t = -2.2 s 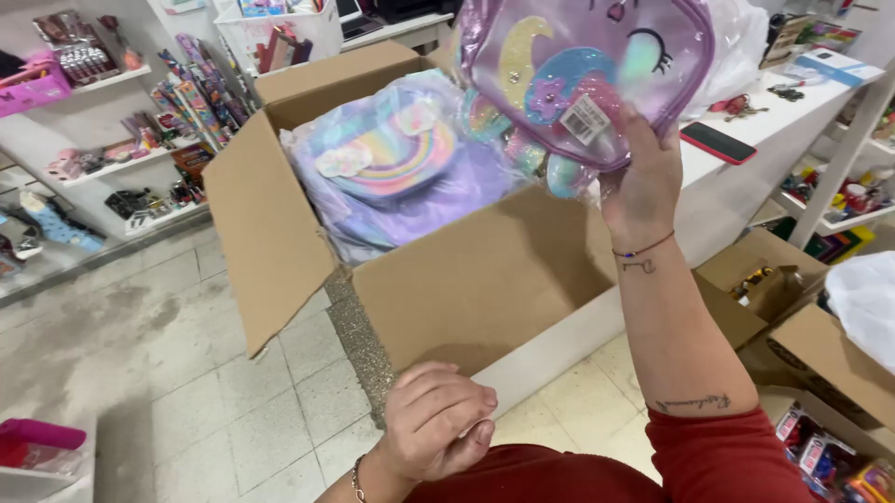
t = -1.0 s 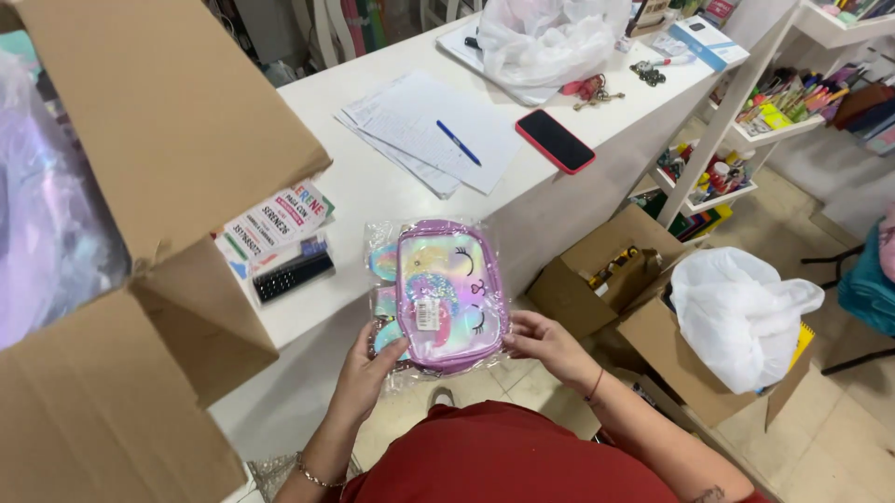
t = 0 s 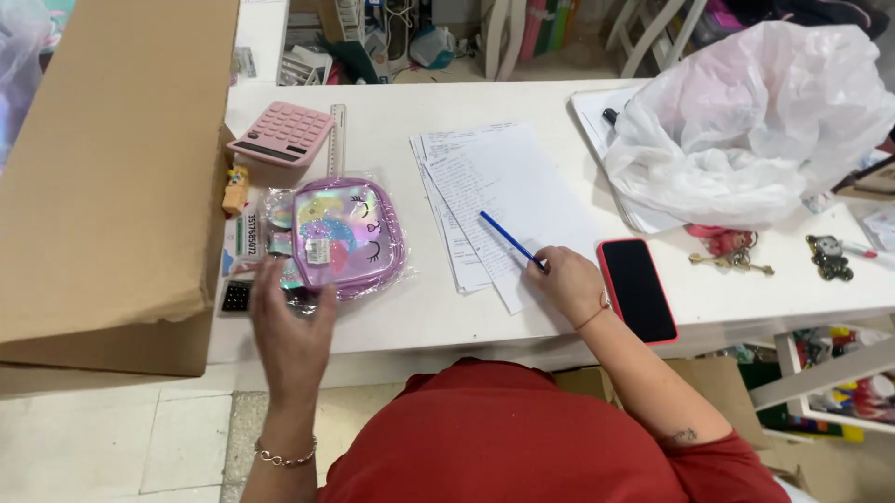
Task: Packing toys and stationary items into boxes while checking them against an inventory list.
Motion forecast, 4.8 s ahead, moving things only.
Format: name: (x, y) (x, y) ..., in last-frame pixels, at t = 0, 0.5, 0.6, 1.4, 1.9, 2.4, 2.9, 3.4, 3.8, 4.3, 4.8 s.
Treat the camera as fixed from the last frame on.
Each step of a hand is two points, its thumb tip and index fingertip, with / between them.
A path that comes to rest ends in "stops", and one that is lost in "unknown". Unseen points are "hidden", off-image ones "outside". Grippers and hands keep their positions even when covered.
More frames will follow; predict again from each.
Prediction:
blue ballpoint pen: (512, 240) (622, 286) (631, 291) (633, 288) (526, 247) (525, 253) (524, 253) (526, 252) (525, 254) (527, 252) (533, 246)
smartphone in red case: (638, 289) (620, 279) (624, 280) (618, 277) (626, 270) stops
handwritten inventory sheet: (506, 212) (505, 209) (505, 209) (480, 215) (477, 193) stops
left hand: (336, 288)/(284, 259) (521, 340)/(510, 293) (519, 339)/(512, 294) (492, 304)/(475, 255) (488, 299)/(466, 249) (483, 294)/(465, 247) stops
right hand: (534, 264)/(541, 265) (595, 279)/(618, 243) (601, 286)/(638, 243) (605, 299)/(621, 249) (495, 241)/(488, 233) (491, 264)/(494, 262) (492, 264)/(493, 263) (491, 260)/(495, 261) (492, 261)/(495, 260) (494, 260)/(497, 261) (497, 256)/(502, 256)

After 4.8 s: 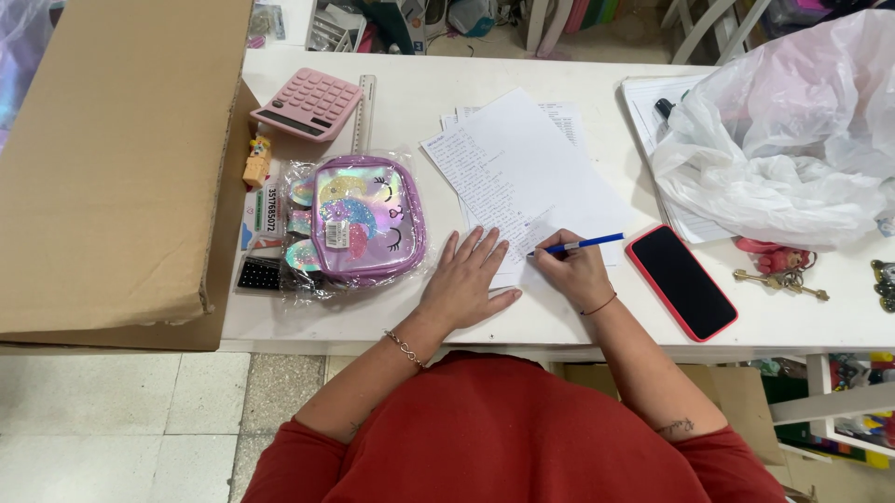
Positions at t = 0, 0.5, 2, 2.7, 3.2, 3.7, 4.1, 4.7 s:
blue ballpoint pen: (576, 245) (577, 245) (582, 241) (586, 236) (589, 236) (600, 230) (557, 243) (172, 318)
left hand: (516, 294)/(502, 243) (517, 293)/(502, 242) (516, 293)/(501, 243) (516, 293)/(501, 242) (517, 293)/(501, 243) (518, 291)/(502, 238) (470, 349)/(469, 311) outside
right hand: (537, 253)/(541, 253) (536, 253)/(541, 253) (545, 246)/(548, 249) (548, 243)/(553, 244) (551, 240)/(556, 244) (561, 229)/(561, 233) (516, 220)/(497, 211) (45, 335)/(14, 297)

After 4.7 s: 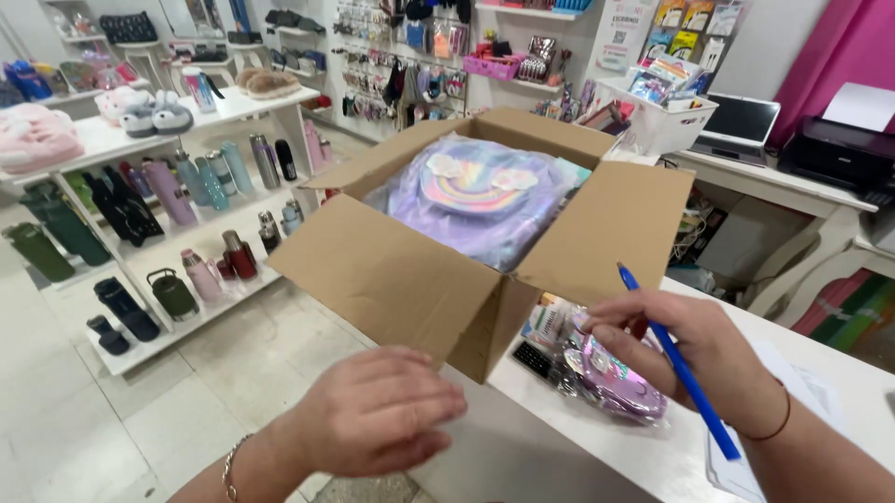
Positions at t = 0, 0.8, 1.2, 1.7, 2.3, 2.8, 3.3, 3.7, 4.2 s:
small purple unicorn bag in plastic wrap: (613, 374) (613, 374) (613, 374) (613, 374) (613, 374) (613, 374) (613, 374) (623, 389) (645, 365)
pastel rainbow backpack in plastic wrap: (478, 196) (481, 187) (484, 183) (533, 128) outside (858, 414) (790, 453) (835, 406) (838, 407)
blue ballpoint pen: (678, 363) (541, 194) (552, 166) (658, 132) outside outside outside outside outside
left hand: (449, 443)/(455, 411) (429, 185)/(413, 172) (438, 176)/(415, 165) (429, 133)/(407, 116) outside (710, 416)/(714, 405) (696, 346)/(706, 358) (635, 458)/(650, 418) (662, 412)/(674, 392)
right hand: (601, 338)/(597, 317) (529, 193)/(559, 185) (524, 168)/(550, 168) (600, 115)/(597, 103) outside outside outside outside outside

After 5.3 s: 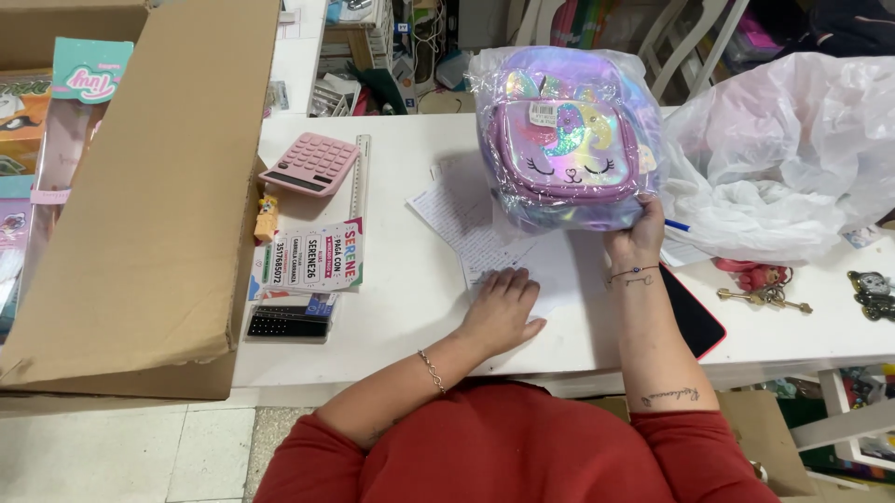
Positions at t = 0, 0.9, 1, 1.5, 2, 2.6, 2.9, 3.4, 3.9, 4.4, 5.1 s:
small purple unicorn bag in plastic wrap: (562, 144) (502, 176) stops
pastel rainbow backpack in plastic wrap: (566, 133) (537, 180) (534, 181) (534, 181) (532, 181) (535, 176) (527, 182) stops
blue ballpoint pen: (675, 225) (619, 205) (601, 228) (516, 313) (563, 271) (566, 235) (566, 308) (497, 323) stops
handwritten inventory sheet: (496, 235) (453, 284) (449, 285) (432, 274) (439, 282) (444, 262) (437, 270) (425, 274) stops
left hand: (540, 325)/(531, 282) (452, 367)/(461, 342) (455, 363)/(464, 335) (444, 326)/(449, 297) (475, 304)/(468, 272) (521, 304)/(513, 260) (447, 296)/(452, 274) (441, 323)/(435, 296) stops
right hand: (642, 191)/(633, 173) (603, 193)/(643, 174) (586, 208)/(621, 181) (481, 312)/(477, 299) (544, 269)/(548, 251) (567, 228)/(556, 212) (525, 283)/(508, 279) (464, 340)/(466, 336) (463, 339)/(465, 334) (466, 336)/(469, 333) (469, 334)/(472, 330)

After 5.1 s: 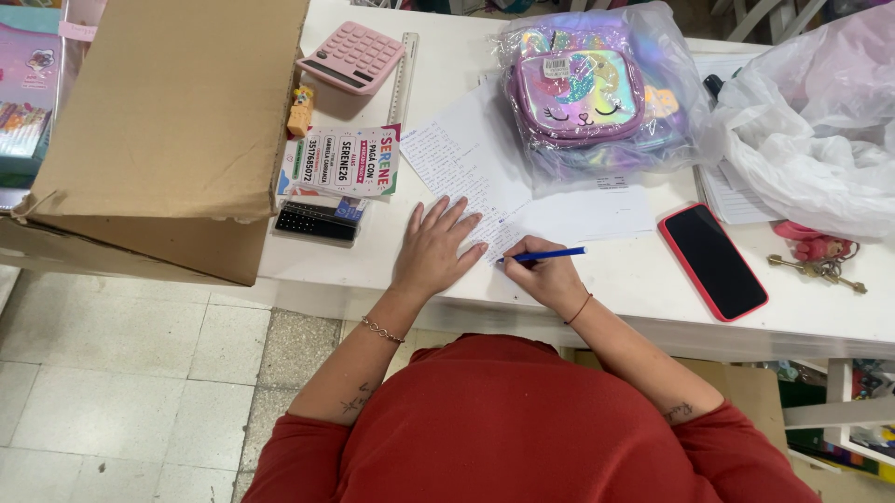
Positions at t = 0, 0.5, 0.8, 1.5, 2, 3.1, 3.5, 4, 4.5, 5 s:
right hand: (508, 262)/(511, 260) (514, 254)/(516, 252) (515, 259)/(516, 256) (515, 257)/(518, 256) (520, 244)/(511, 231) (515, 259)/(518, 256) stops

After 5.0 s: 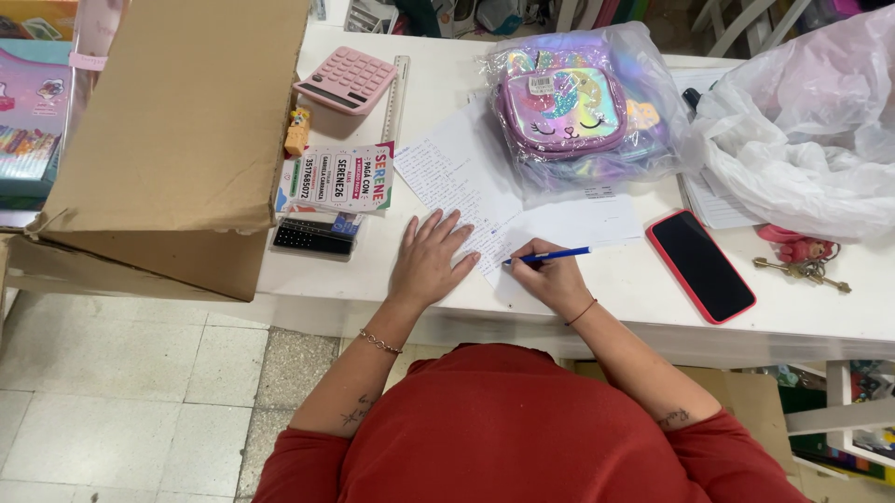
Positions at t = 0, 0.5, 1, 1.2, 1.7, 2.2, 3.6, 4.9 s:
blue ballpoint pen: (547, 256) (549, 253) (557, 242) (557, 243) (555, 242) (555, 243) (437, 274) (82, 39)
purple and teal toy box: (32, 129) (32, 129) (32, 129) (32, 129) (32, 129) (32, 129) (32, 129) outside
left hand: (477, 255)/(468, 228) (475, 255)/(468, 228) (477, 255)/(468, 228) (477, 255)/(468, 228) (476, 254)/(467, 227) (475, 254)/(467, 227) (269, 437)/(256, 426) outside
right hand: (514, 263)/(514, 262) (514, 259)/(516, 259) (521, 253)/(522, 253) (522, 254)/(523, 254) (521, 252)/(521, 251) (520, 251)/(522, 252) (375, 266)/(362, 267) (115, 101)/(63, 24)

